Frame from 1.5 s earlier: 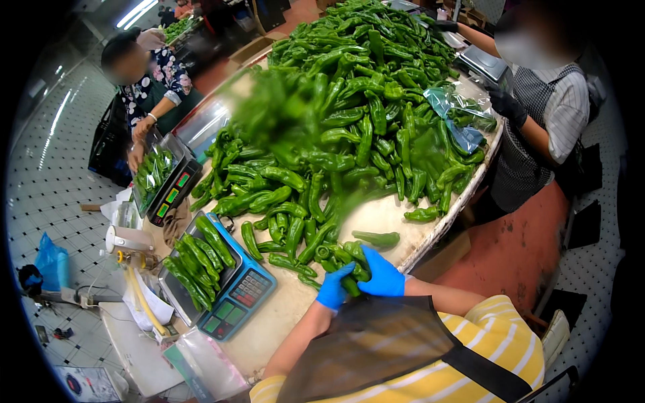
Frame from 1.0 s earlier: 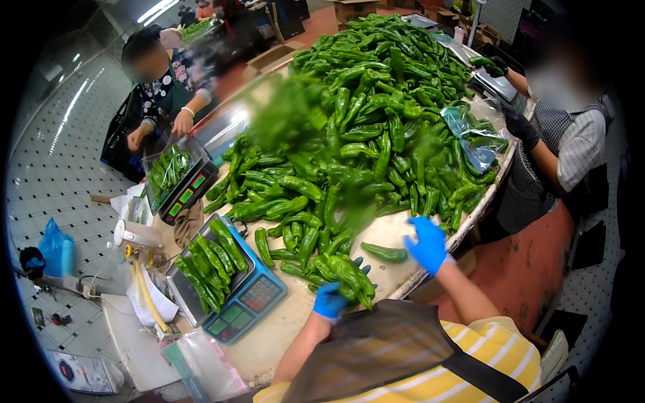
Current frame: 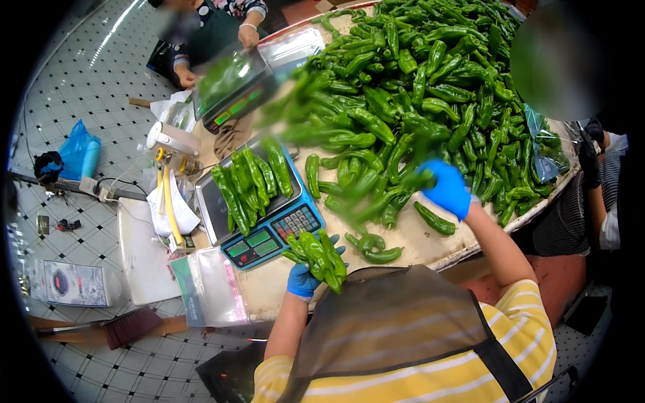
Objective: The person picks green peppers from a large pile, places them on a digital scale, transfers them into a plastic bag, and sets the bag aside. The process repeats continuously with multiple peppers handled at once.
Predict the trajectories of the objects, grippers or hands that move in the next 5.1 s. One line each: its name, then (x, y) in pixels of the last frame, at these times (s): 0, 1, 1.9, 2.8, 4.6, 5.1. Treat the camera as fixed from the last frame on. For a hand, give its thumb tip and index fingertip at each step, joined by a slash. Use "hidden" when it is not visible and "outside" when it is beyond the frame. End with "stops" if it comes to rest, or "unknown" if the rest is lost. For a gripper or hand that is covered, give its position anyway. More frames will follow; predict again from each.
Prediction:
handful of small green peppers: (321, 259) (347, 59) hidden hidden hidden hidden
loose cluster of green peppers: hidden hidden (368, 69) (369, 123) hidden hidden
green pepper: hidden hidden hidden hidden (428, 136) (420, 123)
left hand: (310, 267)/(325, 232) (323, 38)/(336, 39) (363, 81)/(349, 60) (367, 166)/(367, 133) (363, 265)/(362, 256) (366, 271)/(362, 263)
right hand: (422, 191)/(419, 172) (357, 40)/(350, 39) (365, 53)/(377, 50) (392, 153)/(384, 121) (438, 161)/(442, 145) (428, 142)/(437, 127)

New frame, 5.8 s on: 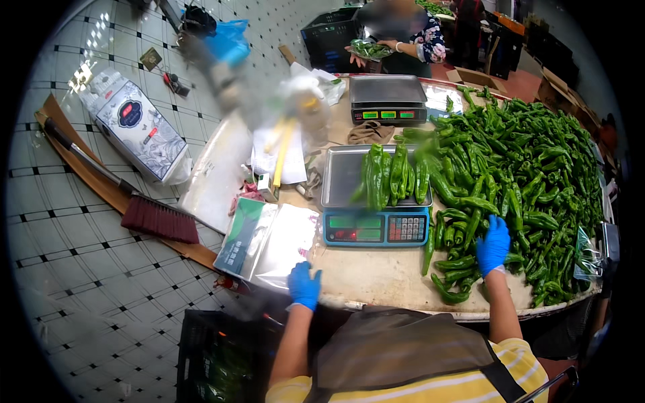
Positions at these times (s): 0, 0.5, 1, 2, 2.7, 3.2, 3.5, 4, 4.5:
long green pepper: hidden hidden hidden hidden (490, 209) (442, 188) (447, 182) (397, 169) (398, 172)
left hand: (322, 272)/(313, 268) (306, 262)/(294, 260) (303, 264)/(293, 263) (298, 266)/(287, 263) (301, 267)/(287, 260) (305, 271)/(293, 264) (307, 271)/(294, 264) (309, 270)/(297, 263) (296, 258)/(288, 255)
right hand: (477, 236)/(486, 220) (325, 276)/(324, 264) (388, 194)/(398, 188) (500, 194)/(504, 183) (495, 183)/(479, 170) (446, 164)/(430, 155) (445, 147)/(425, 135) (393, 150)/(401, 145) (337, 249)/(334, 237)

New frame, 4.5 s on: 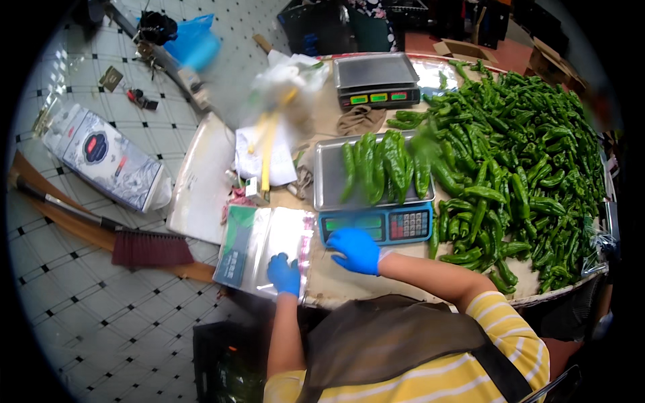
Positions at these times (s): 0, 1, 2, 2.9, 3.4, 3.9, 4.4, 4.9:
clear plastic bag with green label: (264, 250) (265, 251) (266, 254) (291, 272) (302, 287) (311, 261) (300, 252) (299, 251)
bunch of long green peppers: (409, 167) (409, 167) (409, 167) (409, 167) (409, 167) (404, 160) (406, 158) (409, 150)
left hand: (296, 262)/(288, 260) (283, 259)/(273, 233) (257, 261)/(258, 256) (320, 296)/(316, 266) (380, 305)/(399, 287) (325, 283)/(312, 266) (319, 283)/(309, 269) (321, 294)/(318, 277)
right hand: (337, 255)/(333, 242) (306, 276)/(299, 268) (305, 281)/(300, 275) (317, 274)/(314, 265) (307, 287)/(290, 258) (395, 184)/(407, 160) (404, 169)/(423, 141) (407, 174)/(426, 140)

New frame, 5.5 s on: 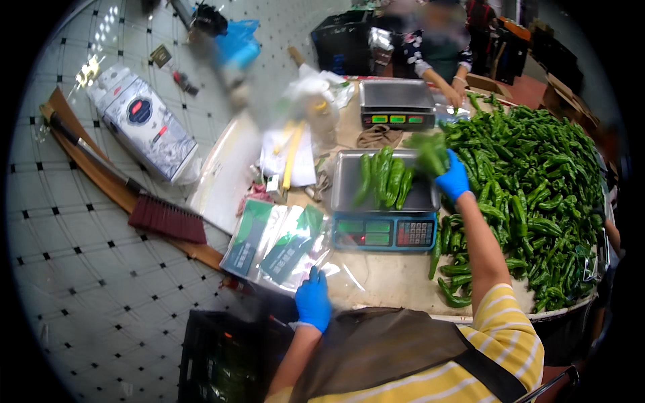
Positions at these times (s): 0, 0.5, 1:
bunch of long green peppers: (430, 158) (406, 229) (413, 222)
right hand: (439, 178)/(447, 149) (426, 247)/(416, 215) (429, 243)/(426, 207)

